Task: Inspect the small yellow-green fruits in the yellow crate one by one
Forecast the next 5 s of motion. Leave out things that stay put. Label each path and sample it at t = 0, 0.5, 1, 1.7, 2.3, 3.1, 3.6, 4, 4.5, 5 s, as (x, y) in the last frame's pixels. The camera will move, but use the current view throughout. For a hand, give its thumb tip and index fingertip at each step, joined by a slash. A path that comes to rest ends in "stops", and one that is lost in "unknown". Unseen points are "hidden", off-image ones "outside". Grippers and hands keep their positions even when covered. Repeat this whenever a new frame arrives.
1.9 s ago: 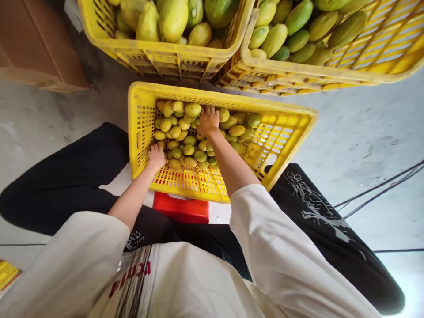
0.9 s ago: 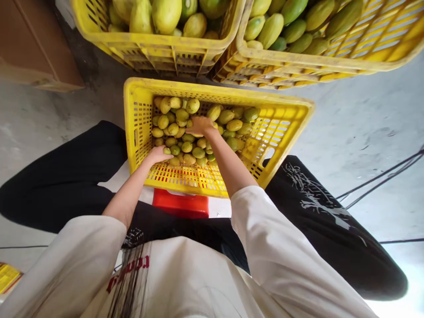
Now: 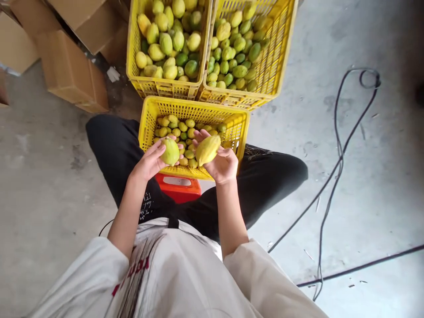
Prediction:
small yellow-green lemon: (170, 151) (171, 165) (166, 155) (173, 154) (175, 151) (176, 153) (173, 157) (172, 150) (172, 156) (172, 149)
elongated yellow lemon: (207, 149) (200, 170) (205, 170) (203, 163) (206, 158) (201, 155) (199, 164) (201, 157) (202, 159) (198, 157)
left hand: (167, 144)/(172, 142) (173, 148)/(181, 153) (168, 145)/(173, 146) (169, 146)/(174, 139) (165, 146)/(175, 136) (170, 149)/(175, 141) (175, 146)/(177, 143) (165, 145)/(173, 134) (171, 145)/(174, 144) (165, 140)/(168, 133)
right hand: (214, 145)/(203, 137) (200, 167)/(199, 155) (206, 169)/(202, 154) (207, 161)/(204, 143) (213, 161)/(212, 145) (210, 152)/(207, 145) (197, 157)/(197, 150) (209, 152)/(202, 142) (204, 151)/(202, 149) (206, 153)/(205, 147)

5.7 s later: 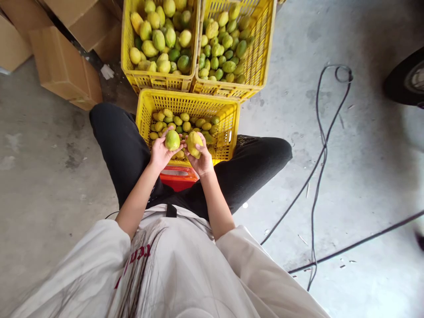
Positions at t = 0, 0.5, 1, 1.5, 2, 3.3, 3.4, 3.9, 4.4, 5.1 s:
small yellow-green lemon: (172, 140) (174, 141) (176, 142) (175, 145) (174, 145) (170, 141) (171, 142) (177, 142) (172, 147) (171, 149)
elongated yellow lemon: (195, 144) (197, 142) (196, 142) (195, 144) (195, 149) (200, 149) (199, 147) (196, 144) (197, 153) (194, 154)
left hand: (165, 136)/(172, 125) (174, 136)/(171, 133) (169, 138)/(175, 127) (173, 135)/(175, 133) (178, 138)/(177, 133) (173, 137)/(170, 123) (175, 137)/(173, 127) (174, 135)/(172, 134) (170, 132)/(173, 136) (174, 135)/(175, 138)
right hand: (193, 143)/(196, 135) (202, 141)/(198, 134) (193, 147)/(197, 135) (202, 138)/(197, 136) (194, 139)/(196, 137) (202, 140)/(200, 132) (201, 140)/(201, 132) (197, 140)/(200, 135) (202, 136)/(196, 138) (196, 140)/(198, 140)

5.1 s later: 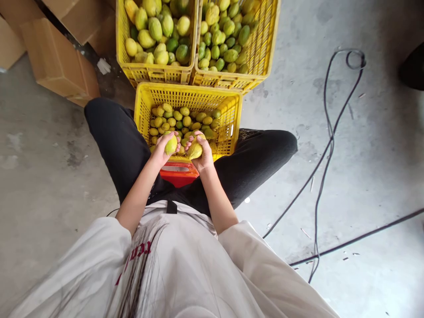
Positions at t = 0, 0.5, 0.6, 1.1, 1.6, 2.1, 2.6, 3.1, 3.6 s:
small yellow-green lemon: (171, 145) (172, 142) (170, 142) (174, 136) (170, 142) (175, 135) (179, 134) (169, 137) (177, 135)
elongated yellow lemon: (195, 149) (200, 147) (197, 149) (196, 142) (201, 144) (202, 142) (197, 129) (195, 136) (198, 141)
left hand: (173, 130)/(175, 133) (172, 131)/(171, 134) (172, 130)/(170, 132) (165, 125)/(174, 126) (172, 129)/(175, 133) (170, 126)/(176, 125) (175, 136)/(175, 128) (162, 121)/(169, 127) (172, 130)/(175, 129)
right hand: (196, 135)/(198, 134) (201, 131)/(201, 135) (197, 132)/(199, 137) (208, 129)/(201, 130) (206, 129)/(198, 131) (207, 129)/(204, 132) (204, 129)/(201, 128) (197, 132)/(198, 132) (203, 130)/(197, 129)

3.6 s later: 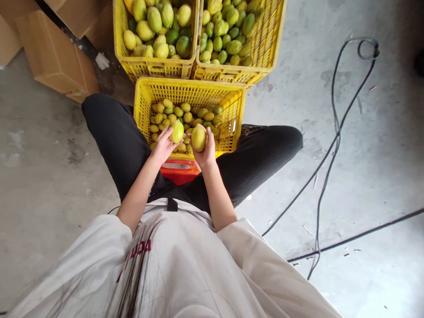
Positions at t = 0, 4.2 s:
right hand: (203, 126)/(197, 125) (187, 132)/(190, 126)

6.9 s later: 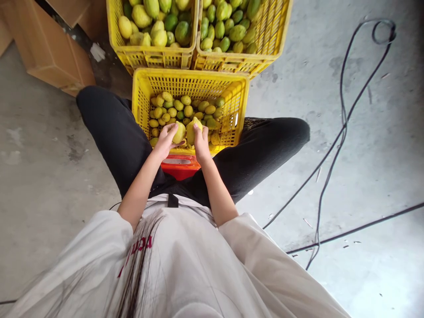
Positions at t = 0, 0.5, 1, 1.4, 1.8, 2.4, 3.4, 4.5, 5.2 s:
left hand: (179, 124)/(176, 125) (178, 120)/(181, 124) (178, 133)/(179, 125) (184, 134)/(176, 125) (181, 132)/(177, 127) (172, 129)/(176, 125) unknown

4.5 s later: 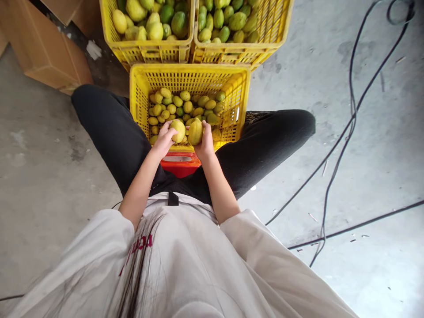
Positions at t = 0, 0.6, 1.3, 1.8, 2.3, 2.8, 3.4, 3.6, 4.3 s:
left hand: (178, 131)/(176, 122) (180, 124)/(171, 123) (176, 123)/(173, 123) (173, 118)/(172, 122) (170, 118)/(171, 119) (169, 119)/(172, 122) (171, 119)/(170, 123) (167, 118)/(172, 122) (164, 118)/(172, 124)
right hand: (201, 118)/(194, 123) (193, 117)/(196, 122) (189, 124)/(193, 121) (185, 126)/(195, 123) (190, 122)/(193, 119) (193, 121)/(196, 118) (185, 127)/(194, 121) (186, 127)/(194, 121) (190, 121)/(194, 118)

